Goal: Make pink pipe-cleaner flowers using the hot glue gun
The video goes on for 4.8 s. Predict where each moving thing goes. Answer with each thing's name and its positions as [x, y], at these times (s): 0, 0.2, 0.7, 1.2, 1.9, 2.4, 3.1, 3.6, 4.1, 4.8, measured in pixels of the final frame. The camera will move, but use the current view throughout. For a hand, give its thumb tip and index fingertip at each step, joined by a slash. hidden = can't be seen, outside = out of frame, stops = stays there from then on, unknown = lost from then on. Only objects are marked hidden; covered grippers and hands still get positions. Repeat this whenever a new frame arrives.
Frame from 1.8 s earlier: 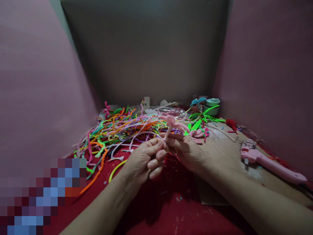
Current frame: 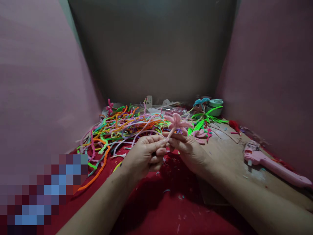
left hand: [169, 139]/[168, 143] [169, 142]/[168, 149] [169, 140]/[170, 146] [168, 139]/[169, 144] [170, 142]/[172, 150] [169, 141]/[169, 147] [170, 145]/[169, 149] [169, 142]/[170, 148] [169, 141]/[168, 148] [165, 142]/[167, 150]
right hand: [169, 141]/[166, 139] [170, 141]/[170, 138] [170, 140]/[167, 138] [173, 142]/[171, 131] [172, 141]/[169, 140] unknown

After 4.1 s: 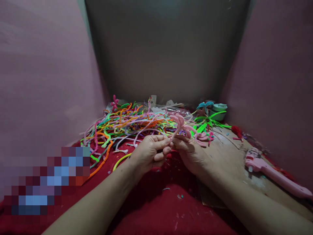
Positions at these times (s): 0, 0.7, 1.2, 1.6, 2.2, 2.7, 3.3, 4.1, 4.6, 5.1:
pink pipe-cleaner flower with wire stem: [179, 127] [180, 128] [178, 127] [180, 128] [179, 127] [185, 127] [184, 128] [180, 126] stops
left hand: [172, 140]/[171, 147] [168, 141]/[169, 149] [173, 142]/[172, 147] [171, 144]/[170, 148] [173, 141]/[172, 148] [172, 142]/[170, 145] [165, 145]/[172, 142] [172, 140]/[171, 146] [169, 143]/[169, 143] [172, 140]/[171, 145]
right hand: [173, 140]/[172, 139] [174, 141]/[175, 127] [174, 140]/[170, 136] [174, 140]/[170, 137] [173, 141]/[167, 137] [174, 139]/[172, 136] [174, 139]/[174, 137] [173, 140]/[169, 138] [175, 139]/[176, 145] [171, 140]/[167, 141]

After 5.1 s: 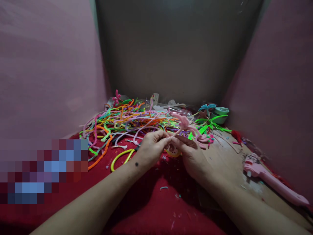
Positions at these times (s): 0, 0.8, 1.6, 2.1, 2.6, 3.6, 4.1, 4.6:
pink pipe-cleaner flower with wire stem: [182, 126] [176, 128] [173, 132] [171, 132] [169, 132] [171, 132] [173, 134] [167, 130]
yellow tape roll: [173, 151] [174, 152] [172, 159] [170, 164] [169, 167] [169, 168] [170, 173] [174, 164]
left hand: [173, 139]/[173, 144] [176, 136]/[173, 139] [177, 142]/[173, 144] [174, 138]/[174, 145] [175, 136]/[167, 148] [175, 142]/[173, 144] stops

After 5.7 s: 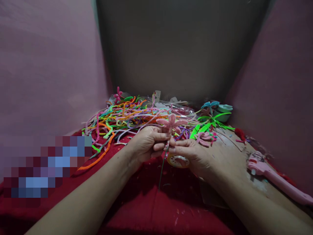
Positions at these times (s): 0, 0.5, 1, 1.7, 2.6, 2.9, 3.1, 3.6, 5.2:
pink pipe-cleaner flower with wire stem: [171, 127] [172, 128] [170, 126] [174, 127] [171, 128] [176, 129] [177, 127] [176, 126] [241, 99]
yellow tape roll: hidden [178, 161] [178, 160] hidden [176, 162] [177, 161] [177, 160] [178, 159] [224, 127]
left hand: [174, 136]/[174, 142] [176, 135]/[175, 136] [178, 137]/[174, 139] [176, 135]/[180, 134] [178, 140]/[177, 141] [180, 142]/[178, 138] [179, 136]/[178, 135] [180, 139]/[175, 137] unknown

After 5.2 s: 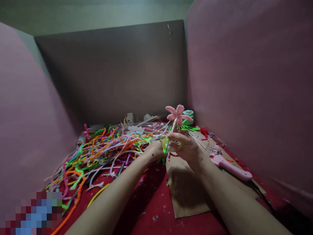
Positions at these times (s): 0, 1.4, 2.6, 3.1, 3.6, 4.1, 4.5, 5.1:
pink pipe-cleaner flower with wire stem: [177, 119] [153, 139] [158, 139] [158, 138] [157, 138] [154, 137] [159, 140] [161, 141]
yellow tape roll: [171, 145] [153, 164] [153, 164] hidden hidden hidden hidden hidden
green pipe-cleaner leaf: hidden [144, 144] [150, 142] [149, 140] [148, 141] [148, 146] [151, 147] [153, 150]
right hand: [169, 136]/[170, 134] [148, 161]/[150, 163] [148, 156]/[155, 164] [149, 159]/[149, 163] [151, 159]/[146, 159] [148, 160]/[145, 158] [149, 165]/[147, 162] [148, 162]/[146, 159]

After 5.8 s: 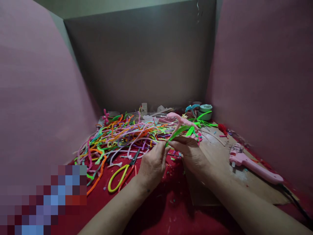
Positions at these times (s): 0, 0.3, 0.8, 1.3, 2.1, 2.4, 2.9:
pink pipe-cleaner flower with wire stem: [179, 122] [177, 121] [177, 122] [178, 122] [180, 124] [187, 128] [184, 126]
green pipe-cleaner leaf: [178, 133] [182, 128] [180, 132] [178, 129] [173, 127] [178, 129] [175, 129]
left hand: [166, 150]/[169, 149] [167, 146]/[165, 154] [166, 150]/[165, 156] [167, 146]/[165, 143] [167, 147]/[166, 153] [169, 151]/[168, 156] [167, 149]/[166, 158]
right hand: [170, 142]/[166, 140] [169, 144]/[166, 142] [168, 149]/[165, 144] [169, 143]/[166, 142] [168, 147]/[165, 143] [171, 152]/[169, 146] [168, 148]/[166, 143]

